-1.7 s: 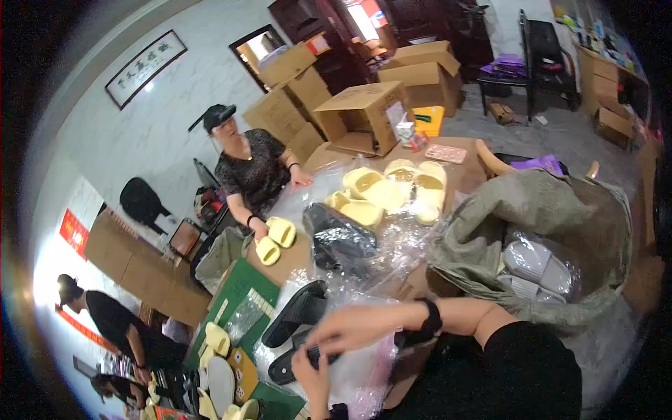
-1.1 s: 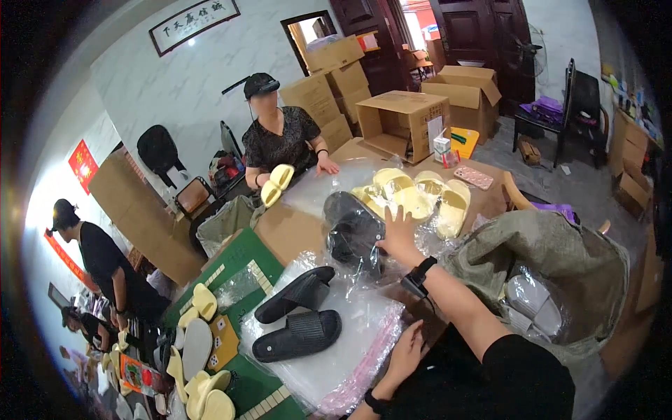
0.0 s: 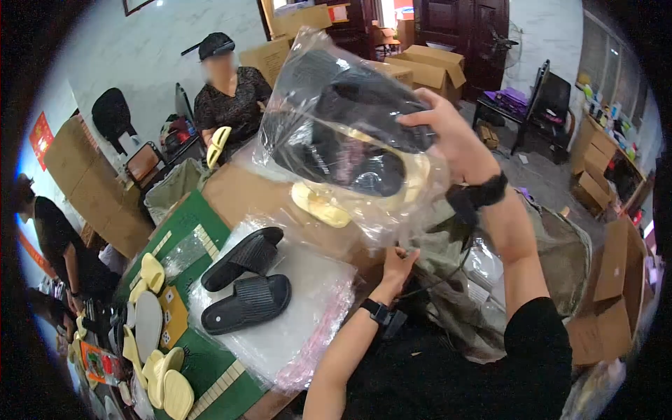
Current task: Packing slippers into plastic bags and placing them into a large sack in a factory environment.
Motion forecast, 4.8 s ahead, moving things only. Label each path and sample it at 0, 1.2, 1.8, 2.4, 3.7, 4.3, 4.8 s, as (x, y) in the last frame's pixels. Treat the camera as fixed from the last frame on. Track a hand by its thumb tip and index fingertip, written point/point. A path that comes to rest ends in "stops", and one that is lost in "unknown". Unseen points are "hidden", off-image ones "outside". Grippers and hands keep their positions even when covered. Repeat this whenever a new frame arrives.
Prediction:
green woven sack: (494, 278) (478, 276) (467, 277) (481, 241) (481, 243) (471, 230) (470, 236)
bagged black and yellow slippers: (346, 131) (479, 282) (485, 274) stops
bunch of bagged yellow slippers: (385, 169) (385, 169) (385, 169) (385, 169) (383, 164) (353, 172) (348, 181)
left hand: (415, 250)/(402, 247) (401, 238)/(402, 225) (385, 252)/(380, 233) (393, 271)/(402, 275) (389, 278)/(395, 276) stops
right hand: (402, 119)/(401, 101) (502, 272)/(504, 268) (459, 230)/(457, 226) (474, 157)/(470, 134) (378, 191)/(380, 174) (382, 134)/(383, 129) (315, 230)/(304, 196)

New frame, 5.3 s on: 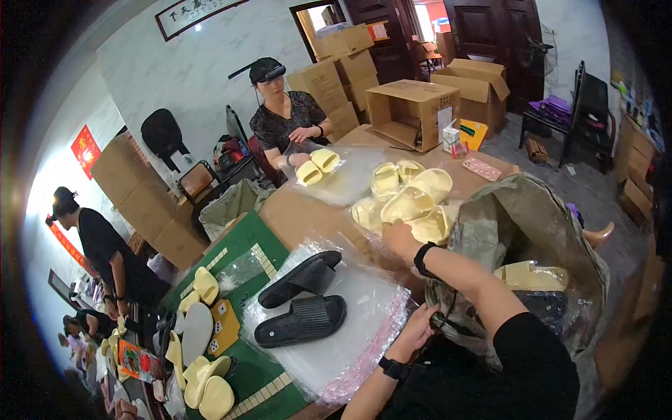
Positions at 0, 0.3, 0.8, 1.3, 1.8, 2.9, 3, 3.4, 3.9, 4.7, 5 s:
green woven sack: (520, 262) (522, 263) (489, 311) (500, 270) (503, 272) (506, 276) (516, 272) (502, 271) (515, 270) (516, 266) (504, 266)
bunch of bagged yellow slippers: (415, 208) (399, 207) (437, 159) (519, 262) (525, 259) (497, 278) stops
bagged pair of yellow slippers: (394, 176) (394, 176) (394, 176) (394, 176) (394, 176) (396, 190) (407, 186) (430, 174) (502, 290) stops
left hand: (439, 305)/(444, 301) (440, 302)/(446, 296) (446, 296)/(452, 291) (430, 284)/(431, 274) (432, 289)/(433, 278) (416, 300)/(416, 290) (418, 300)/(417, 290) (420, 299)/(420, 290) (433, 292)/(436, 276) (417, 288)/(422, 272) (407, 286)/(412, 272)
right hand: (391, 238)/(390, 232) (407, 189)/(408, 182) (536, 114)/(531, 116) (541, 256)/(542, 250) (491, 280)/(489, 277) (408, 227)/(401, 216) (403, 214)/(396, 200) (469, 136)/(459, 103) (509, 288)/(500, 255) (552, 251)/(557, 238) (603, 238)/(604, 237)

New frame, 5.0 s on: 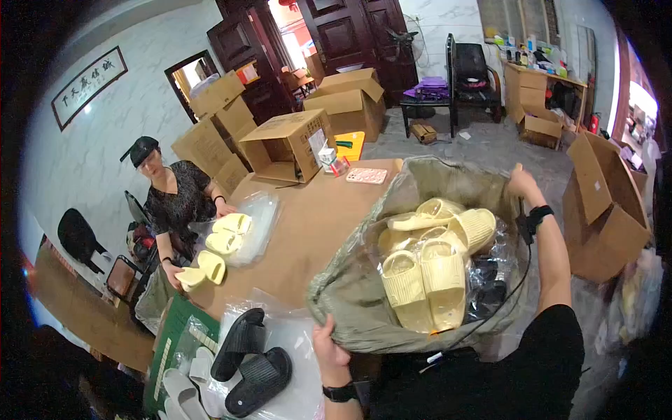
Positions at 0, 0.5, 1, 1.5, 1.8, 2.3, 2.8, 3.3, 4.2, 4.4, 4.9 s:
green woven sack: (420, 255) (420, 271) (401, 250) (399, 258) stops
black slipper: (238, 343) (238, 343) (238, 343) (238, 343) (238, 343) (238, 343) (235, 341) (240, 338) (241, 335) (242, 328) (250, 332)
light grey slipper: (181, 394) (181, 394) (181, 394) (184, 400) (183, 397) (189, 355) stops
yellow slipper: hidden hidden outside outside outside outside outside outside (171, 364) stops
yellow slipper: hidden hidden outside outside outside outside outside outside (189, 399) stops
left hand: (327, 315)/(328, 300) (328, 305)/(321, 291) (327, 303)/(328, 283) (323, 367)/(340, 345) (314, 390)/(356, 378) (317, 385)/(298, 381) (289, 405)/(263, 410) outside (291, 403)/(276, 398) (332, 394)/(317, 389) outside
right hand: (515, 181)/(517, 179) (498, 155)/(504, 151) outside outside (173, 387)/(168, 382) (263, 356)/(245, 356) (258, 340)/(250, 338) (265, 340)/(259, 338) (261, 343)/(253, 341) (259, 333)/(248, 332) (266, 334)/(254, 327)

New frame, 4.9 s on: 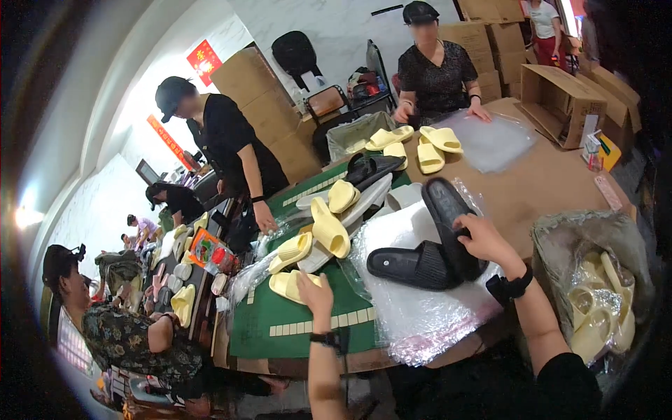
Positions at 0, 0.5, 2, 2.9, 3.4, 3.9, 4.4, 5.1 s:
black slipper: (454, 226) (460, 237) (473, 242) (458, 225) (464, 258) stops
black slipper: (413, 266) (413, 266) (413, 266) (423, 269) (435, 286) stops
yellow slipper: (330, 227) (330, 227) (330, 227) (330, 227) (330, 227) (402, 182) (388, 190) (388, 148)
yellow slipper: (294, 287) (299, 284) (385, 222) (385, 222) (388, 224) (394, 220) (372, 220) (363, 168)
left hand: (323, 275)/(300, 269) (306, 285)/(282, 279) (422, 309)/(415, 289) (443, 337)/(441, 321) (442, 337)/(438, 327) (444, 338)/(441, 328) (445, 338)/(443, 330) (442, 339)/(437, 326)
right hand: (462, 238)/(458, 225) (461, 241)/(458, 232) (465, 246)/(468, 236) (446, 260)/(440, 241) (421, 240)/(415, 227) (410, 227)/(404, 206) (382, 218)/(392, 202) (450, 294)/(450, 275)

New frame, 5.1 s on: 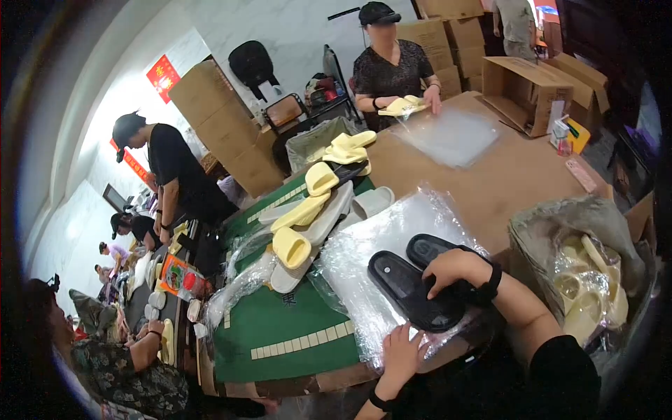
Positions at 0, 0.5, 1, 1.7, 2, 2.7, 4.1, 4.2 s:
black slipper: (441, 254) (449, 224) (449, 242) (432, 229) (417, 321) (418, 335) (468, 271) (470, 268)
black slipper: (415, 290) (418, 274) (421, 277) (420, 276) (443, 374) (442, 375) (450, 316) (450, 312)
clear plastic bag: (383, 262) (383, 262) (383, 262) (400, 308) (405, 254) (408, 260) (417, 274) (417, 274)
left hand: (428, 345)/(421, 332) (422, 343)/(418, 325) (419, 341)/(409, 321) (417, 333)/(415, 322) (396, 322)/(393, 313) (397, 308)/(389, 293) (391, 288)/(391, 270) (393, 289)/(392, 271)
right hand: (430, 299)/(428, 279) (434, 245)/(429, 244) (425, 257)/(426, 238) (430, 254)/(426, 241) (448, 343)/(430, 333) (451, 351)/(433, 345) (468, 296)/(469, 291) (469, 294)/(470, 289)

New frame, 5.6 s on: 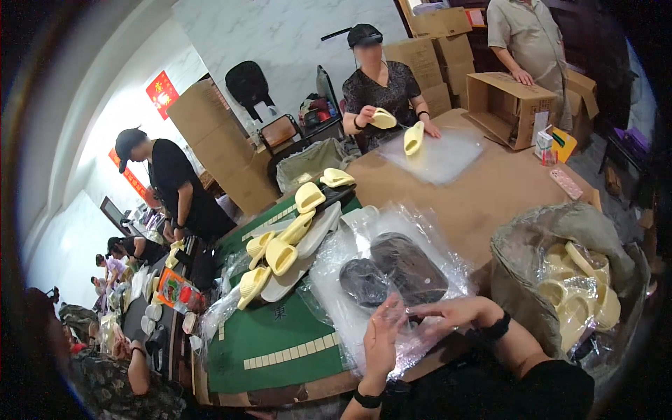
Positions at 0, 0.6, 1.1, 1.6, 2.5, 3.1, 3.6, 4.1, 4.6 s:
black slipper: (410, 265) (451, 188) (478, 204) stops
black slipper: (370, 283) (436, 210) (455, 213) stops
clear plastic bag: (394, 278) (441, 203) (466, 211) stops
pair of yellow slippers: (256, 270) (256, 270) (256, 270) (257, 271) (263, 288) (399, 271) (383, 266) (376, 273) (377, 275)
left hand: (384, 317)/(389, 296) (405, 328)/(397, 320) (332, 302)/(325, 293) (282, 282)/(276, 275) (222, 290)/(210, 276) (370, 269)/(347, 243) (417, 326)/(413, 311) (423, 334)/(416, 317) (407, 339)/(401, 318)
right hand: (425, 331)/(405, 314) (455, 201)/(455, 176) (405, 332)/(393, 323) (406, 343)/(391, 334) (401, 343)/(389, 333) (398, 344)/(387, 333) (419, 305)/(418, 301) (376, 274)/(375, 275) (376, 287)/(366, 279)

